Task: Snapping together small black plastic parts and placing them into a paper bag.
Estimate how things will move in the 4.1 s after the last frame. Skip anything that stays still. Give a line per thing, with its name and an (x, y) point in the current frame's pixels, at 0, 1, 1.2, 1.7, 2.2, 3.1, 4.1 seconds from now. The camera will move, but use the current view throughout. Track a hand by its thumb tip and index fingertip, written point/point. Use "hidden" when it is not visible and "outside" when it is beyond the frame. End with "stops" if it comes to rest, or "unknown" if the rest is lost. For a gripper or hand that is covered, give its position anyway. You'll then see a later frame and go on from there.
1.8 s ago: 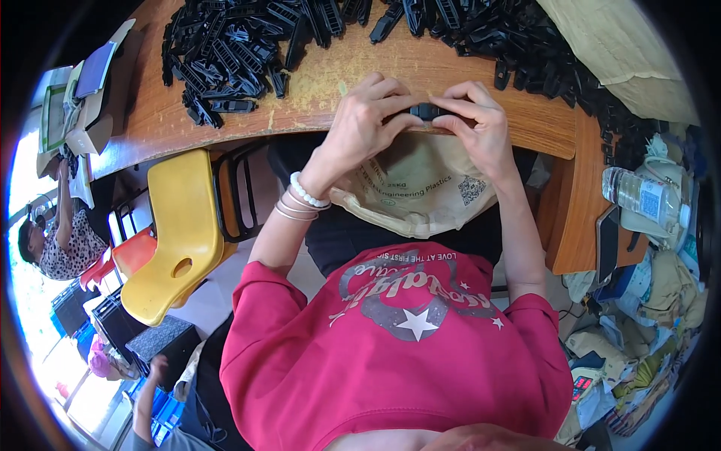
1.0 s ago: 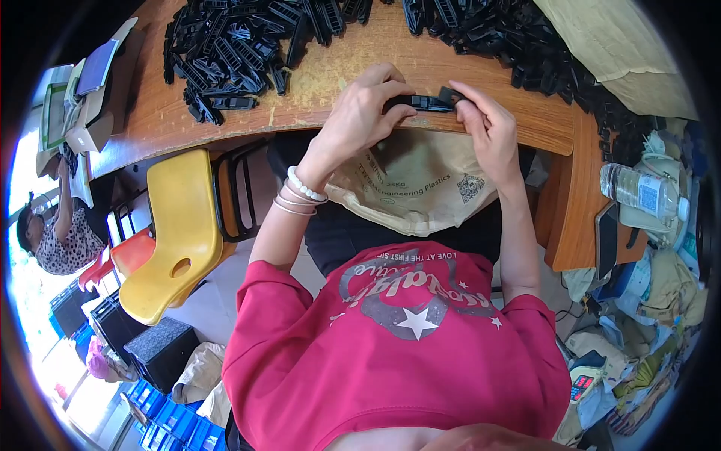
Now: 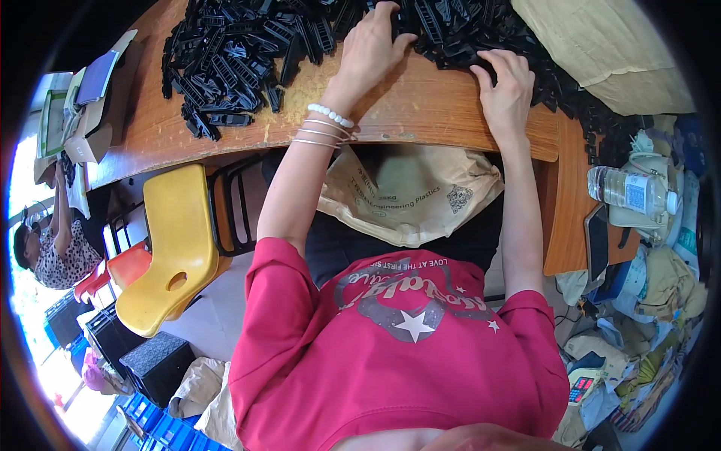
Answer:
long black plastic clip body: (397, 23) (407, 111) (403, 110) (405, 113) (407, 115) (412, 135) hidden
small black plastic cap: hidden (451, 106) (431, 115) (427, 115) (423, 116) (431, 136) hidden
long black plastic clip body: hidden hidden hidden hidden hidden (398, 92) (407, 148)
small black plastic cap: hidden hidden hidden hidden hidden (464, 86) (422, 152)
left hand: (415, 34)/(396, 11) (386, 111)/(395, 92) (387, 111)/(390, 96) (399, 118)/(402, 102) (403, 122)/(405, 105) (400, 111)/(391, 106) (403, 79)/(399, 64)
right hand: (476, 67)/(482, 54) (446, 116)/(450, 98) (431, 129)/(436, 110) (430, 123)/(438, 107) (430, 126)/(429, 106) (470, 95)/(461, 77) (433, 145)/(422, 127)

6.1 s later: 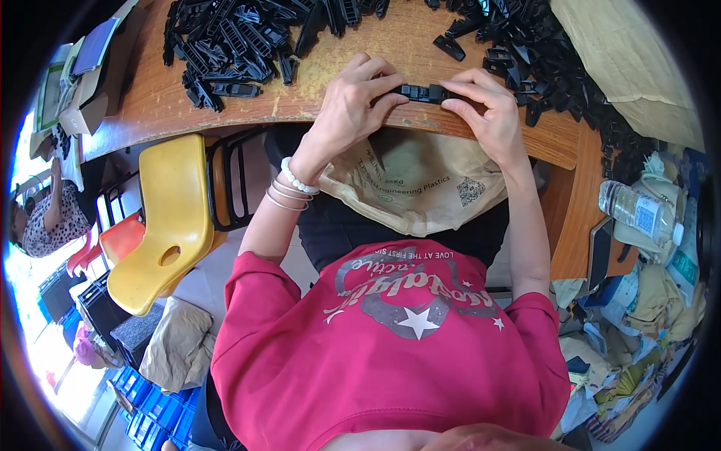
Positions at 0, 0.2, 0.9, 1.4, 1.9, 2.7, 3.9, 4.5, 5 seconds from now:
long black plastic clip body: hidden hidden hidden (348, 88) (363, 91) (393, 107) hidden hidden hidden
small black plastic cap: hidden hidden (447, 46) (469, 72) (485, 84) (412, 105) hidden hidden hidden
long black plastic clip body: hidden hidden hidden hidden hidden hidden (374, 97) (409, 113) (401, 152)
small black plastic cap: hidden hidden hidden hidden hidden hidden (487, 101) (442, 116) (421, 160)
left hand: (400, 99)/(404, 83) (402, 107)/(407, 89) (301, 44)/(260, 23) (344, 96)/(335, 78) (366, 115)/(361, 101) (387, 113)/(394, 98) (392, 131)/(387, 121) (392, 118)/(396, 101) (395, 129)/(385, 93)
right hand: (447, 106)/(444, 88) (433, 106)/(430, 89) (441, 53)/(445, 36) (479, 68)/(467, 49) (469, 91)/(469, 60) (422, 113)/(416, 94) (485, 110)/(485, 85) (451, 126)/(445, 104) (461, 128)/(457, 115)

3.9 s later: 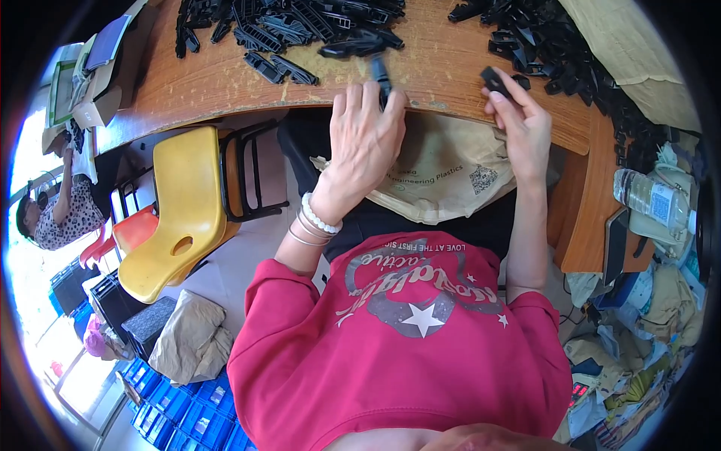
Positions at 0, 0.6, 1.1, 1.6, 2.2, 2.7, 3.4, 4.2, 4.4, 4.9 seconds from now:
long black plastic clip body: (382, 81) (417, 95) (410, 134) hidden hidden hidden hidden hidden hidden hidden
small black plastic cap: (495, 82) (450, 97) (431, 142) hidden hidden hidden hidden hidden hidden hidden
long black plastic clip body: hidden (375, 55) (375, 55) (430, 72) (422, 85) (423, 138) hidden hidden hidden hidden
small black plastic cap: hidden (516, 83) (516, 83) (510, 89) (441, 88) (432, 144) hidden hidden hidden hidden
long black plastic clip body: hidden (362, 43) (362, 43) (362, 43) (362, 43) (404, 46) (426, 70) (437, 91) (436, 92) (444, 97)
small black plastic cap: hidden hidden hidden hidden hidden (502, 49) (491, 63) (466, 95) (454, 95) (460, 101)
left hand: (401, 115)/(396, 104) (400, 101)/(404, 84) (403, 112)/(392, 75) (415, 82)/(417, 59) (418, 93)/(419, 80) (397, 59)/(399, 50) (412, 74)/(412, 57) (422, 96)/(426, 79) (431, 101)/(436, 84) (428, 100)/(434, 83)
right hand: (494, 92)/(493, 68) (461, 109)/(453, 87) (471, 111)/(465, 97) (518, 87)/(506, 75) (448, 99)/(446, 80) (504, 54)/(512, 48) (489, 71)/(492, 57) (470, 108)/(475, 88) (461, 106)/(461, 86) (470, 109)/(471, 91)

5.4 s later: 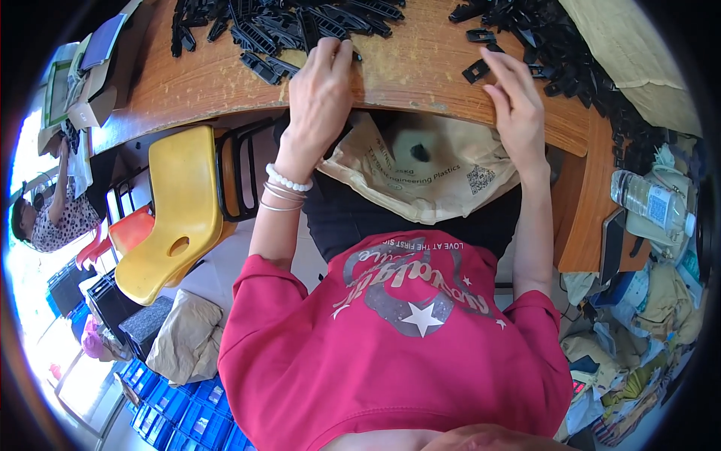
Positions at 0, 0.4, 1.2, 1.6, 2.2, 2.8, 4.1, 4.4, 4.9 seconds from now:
long black plastic clip body: (347, 52) (374, 63) (426, 91) (432, 134) hidden hidden hidden hidden hidden
small black plastic cap: (477, 71) (494, 59) (453, 94) (453, 137) hidden hidden hidden hidden hidden
small black plastic cap: hidden hidden hidden hidden (468, 78) (431, 91) hidden hidden hidden
long black plastic clip body: hidden hidden hidden hidden hidden (319, 66) (377, 79) (396, 86) (405, 87)
small black plastic cap: hidden hidden (479, 38) (479, 38) (479, 38) (479, 38) (451, 65) (428, 81) (434, 84)
left hand: (346, 70)/(356, 45) (380, 69)/(392, 53) (414, 97)/(420, 80) (405, 114)/(401, 90) (365, 94)/(375, 68) (379, 89)/(379, 73) (365, 83)/(353, 71) (384, 91)/(379, 77) (392, 94)/(390, 78)
right hand: (487, 86)/(483, 55) (497, 71)/(491, 51) (461, 104)/(459, 86) (472, 91)/(473, 79) (465, 86)/(475, 70) (439, 104)/(438, 83) (450, 71)/(455, 54) (434, 93)/(432, 75) (441, 96)/(440, 78)

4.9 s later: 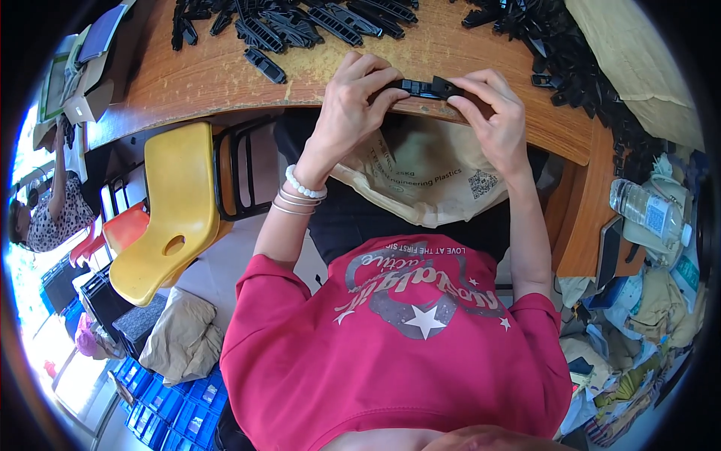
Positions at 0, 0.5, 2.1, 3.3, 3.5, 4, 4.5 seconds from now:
small black plastic cap: (445, 87) (428, 91) hidden hidden hidden hidden hidden
long black plastic clip body: hidden hidden (434, 89) (405, 154) hidden hidden hidden
small black plastic cap: hidden hidden (511, 40) (415, 158) hidden hidden hidden
long black plastic clip body: hidden hidden hidden (364, 27) (384, 53) (388, 63) (405, 80)
small black plastic cap: hidden hidden hidden (430, 47) (440, 64) (442, 75) (432, 79)
left hand: (400, 94)/(399, 77) (408, 99)/(407, 81) (421, 94)/(423, 76) (360, 34)/(366, 13) (369, 57)/(380, 40) (379, 69)/(371, 51) (389, 86)/(390, 71)
right hand: (450, 98)/(450, 80) (439, 104)/(435, 84) (515, 45)/(514, 27) (435, 68)/(438, 47) (434, 69)/(443, 54) (445, 90)/(450, 73) (439, 92)/(440, 74)

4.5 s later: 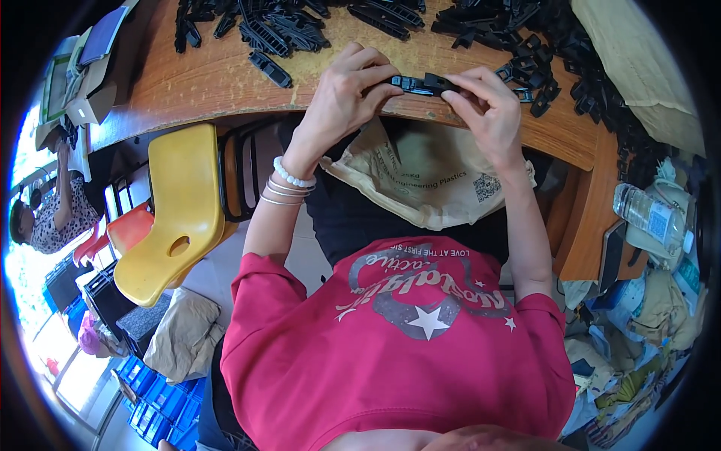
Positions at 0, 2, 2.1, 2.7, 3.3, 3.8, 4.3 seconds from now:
small black plastic cap: hidden hidden hidden (446, 55) (456, 79) (440, 89) hidden
long black plastic clip body: hidden hidden hidden (366, 18) (366, 18) (366, 18) (395, 42)
left hand: (396, 90)/(397, 76) (418, 65)/(422, 35) (413, 53)/(419, 24) (412, 74)/(411, 42) (412, 87)/(410, 64) (419, 98)/(417, 79) (380, 47)/(401, 30)
right hand: (446, 97)/(447, 78) (469, 91)/(465, 79) (474, 76)/(468, 62) (459, 63)/(460, 51) (462, 89)/(458, 71) (449, 97)/(446, 82) (488, 59)/(489, 50)

